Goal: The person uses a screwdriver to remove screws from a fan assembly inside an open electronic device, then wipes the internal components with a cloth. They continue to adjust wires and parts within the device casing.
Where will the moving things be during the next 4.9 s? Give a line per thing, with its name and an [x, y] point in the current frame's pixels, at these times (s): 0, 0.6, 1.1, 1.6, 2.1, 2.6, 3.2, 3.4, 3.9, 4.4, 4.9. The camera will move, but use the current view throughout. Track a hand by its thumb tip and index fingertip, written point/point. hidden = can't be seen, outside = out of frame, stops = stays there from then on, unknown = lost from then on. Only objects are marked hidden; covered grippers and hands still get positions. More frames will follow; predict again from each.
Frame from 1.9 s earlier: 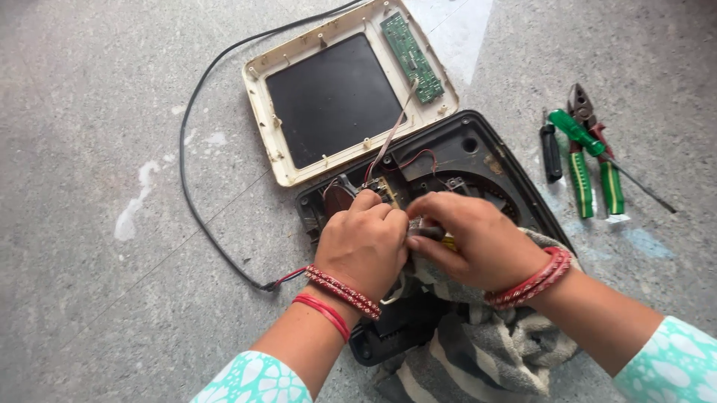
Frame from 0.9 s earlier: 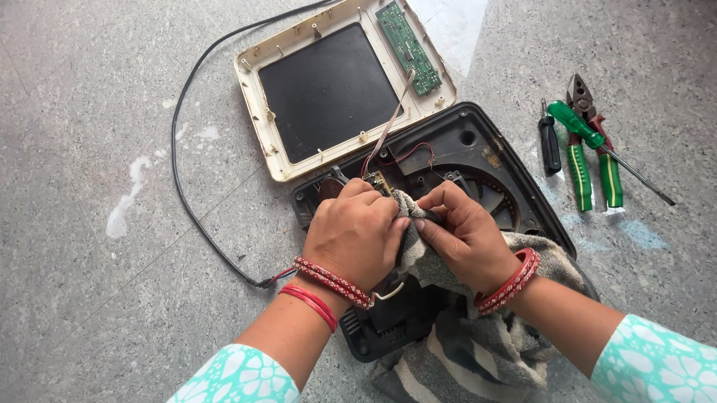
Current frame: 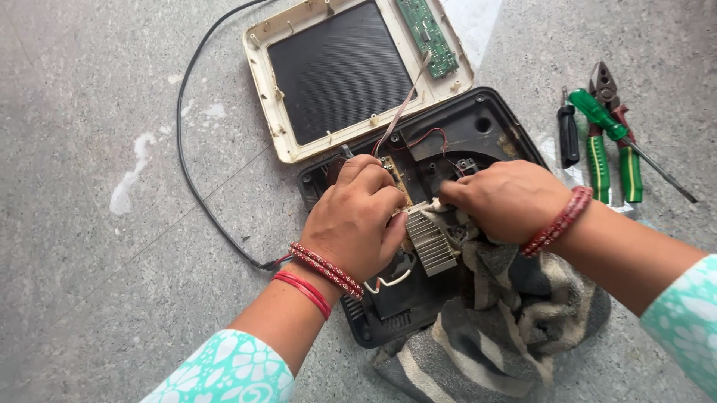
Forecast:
grey and cream striped cloth: [510, 313] [503, 313] [500, 314] [502, 315] [504, 305] [514, 292] [505, 291] [487, 318] stops
yellow screwdriver: hidden hidden hidden hidden hidden hidden [548, 151] [588, 91] [499, 194] [454, 238] [445, 246]
left hand: [402, 215]/[399, 206] [400, 214]/[391, 204] [396, 215]/[389, 204] [395, 214]/[387, 205] [399, 214]/[387, 207] [411, 224]/[395, 213] [408, 225]/[393, 212] [408, 225]/[394, 213] [405, 223]/[389, 213] [412, 226]/[395, 212] [413, 227]/[396, 213]
right hand: [475, 208]/[449, 199] [443, 203]/[427, 205] [431, 211]/[420, 211] [436, 214]/[425, 211] [490, 194]/[474, 184] [550, 177]/[567, 141] [536, 172]/[527, 159] [592, 101]/[577, 85] [485, 194]/[499, 189] [445, 249]/[447, 236] [447, 257]/[440, 243]

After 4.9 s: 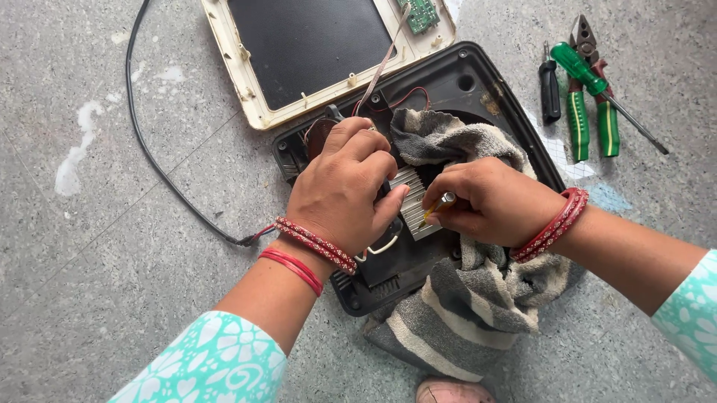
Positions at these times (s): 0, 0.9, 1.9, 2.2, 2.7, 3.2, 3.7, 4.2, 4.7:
yellow screwdriver: [435, 209] [475, 183] [463, 198] [462, 189] [459, 176] [460, 187] [460, 183] stops
right hand: [437, 221]/[429, 207] [480, 201]/[455, 189] [478, 209]/[455, 193] [464, 199]/[455, 182] [454, 183]/[461, 175] [456, 196]/[456, 182] [458, 191]/[455, 177] [455, 189]/[453, 179] [453, 184]/[455, 176]

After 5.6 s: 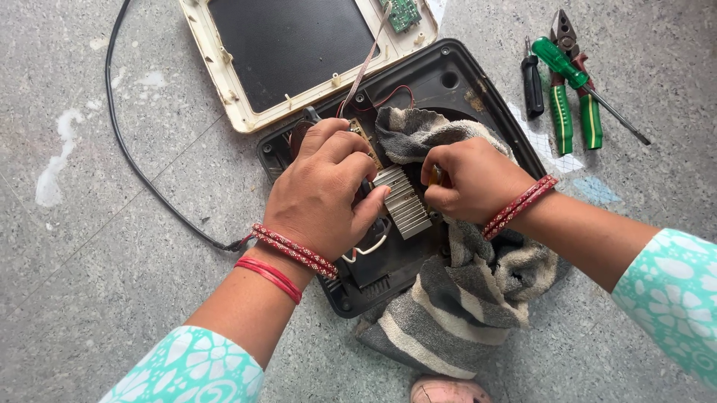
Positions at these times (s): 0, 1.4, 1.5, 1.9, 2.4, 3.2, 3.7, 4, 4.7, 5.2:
yellow screwdriver: [435, 179] [447, 163] [447, 162] [504, 85] [513, 113] hidden hidden hidden hidden hidden
small black screwdriver: [531, 83] [531, 83] [531, 83] [531, 83] [531, 83] [531, 83] [531, 83] [531, 83] [531, 83] [489, 84]
green-handled screwdriver: [581, 82] [581, 82] [581, 82] [581, 82] [581, 82] [588, 73] [580, 79] [557, 63] [579, 94] [569, 114]
left hand: [385, 191]/[369, 179] [383, 192]/[367, 180] [383, 192]/[367, 180] [384, 194]/[369, 182] [386, 190]/[370, 179] [381, 189]/[368, 177] [378, 191]/[366, 180] [379, 188]/[366, 179] [372, 182]/[357, 175] [370, 189]/[356, 180]
right hand: [431, 193]/[430, 180] [435, 157]/[451, 157] [440, 157]/[450, 156] [511, 97]/[524, 97] [520, 123]/[533, 127] [583, 123]/[608, 100] [578, 117]/[601, 95] [544, 93]/[559, 57] [568, 113]/[580, 95] [477, 93]/[483, 73]

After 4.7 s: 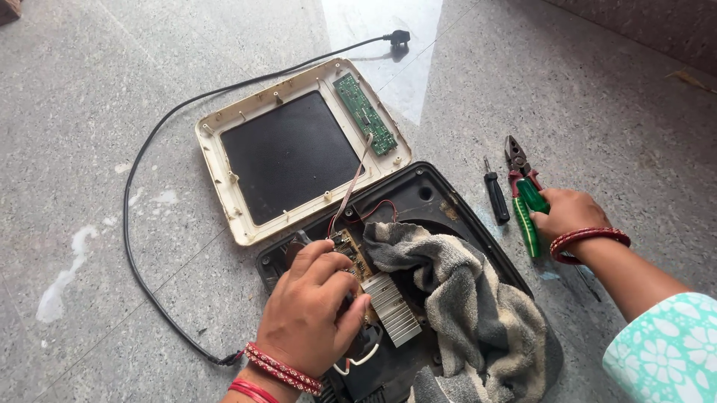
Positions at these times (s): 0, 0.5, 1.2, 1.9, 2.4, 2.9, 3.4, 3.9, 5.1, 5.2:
small black screwdriver: [495, 195] [457, 199] [469, 200] [411, 300] [408, 293] [407, 297] [409, 295] [411, 297] [403, 296] [402, 300]
green-handled screwdriver: [538, 204] [529, 234] stops
right hand: [533, 215]/[541, 199] [452, 204]/[455, 186] [494, 189]/[499, 190] [414, 287]/[428, 275] [409, 290]/[427, 280] [409, 287]/[430, 281] [407, 286]/[429, 279] [403, 290]/[428, 283] [405, 286]/[410, 255] [405, 283]/[429, 265]

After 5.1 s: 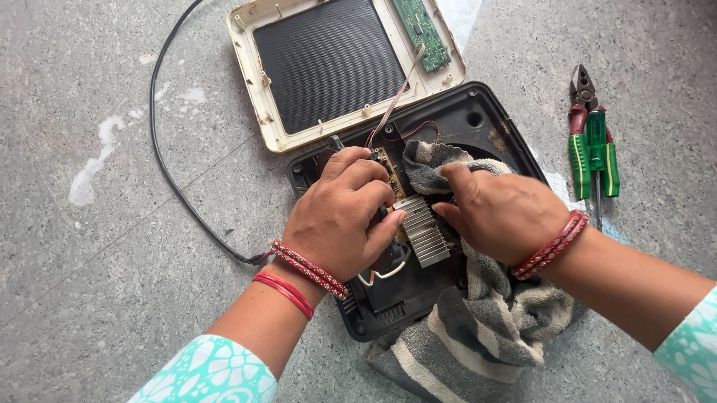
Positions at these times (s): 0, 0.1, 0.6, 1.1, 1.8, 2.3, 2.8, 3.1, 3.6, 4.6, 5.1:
small black screwdriver: [450, 205] [447, 210] [450, 206] [447, 215] [449, 221] [490, 166] [505, 121] [499, 135] stops
right hand: [440, 207]/[450, 177] [440, 205]/[468, 190] [444, 217]/[441, 185] [444, 202]/[467, 198] [451, 210]/[462, 205] [503, 177]/[494, 174] [511, 151]/[518, 146] [492, 166]/[505, 163] [428, 223]/[444, 228] [430, 223]/[439, 220] [442, 213]/[445, 208]

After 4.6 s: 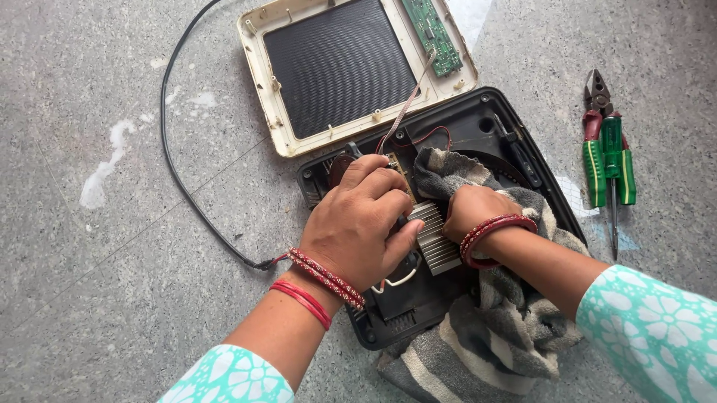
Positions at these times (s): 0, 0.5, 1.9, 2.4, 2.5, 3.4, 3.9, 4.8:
left hand: [417, 226]/[405, 213] [418, 226]/[402, 214] [416, 224]/[401, 212] [416, 224]/[401, 212] [414, 224]/[400, 212] [403, 226]/[388, 213] [408, 229]/[392, 219] [414, 233]/[401, 220]
right hand: [444, 229]/[453, 225] [456, 219]/[460, 213] [467, 269]/[423, 199] [466, 270]/[421, 199] [466, 270]/[422, 198] [459, 265]/[424, 197] [497, 162]/[490, 154] [444, 231]/[442, 228]

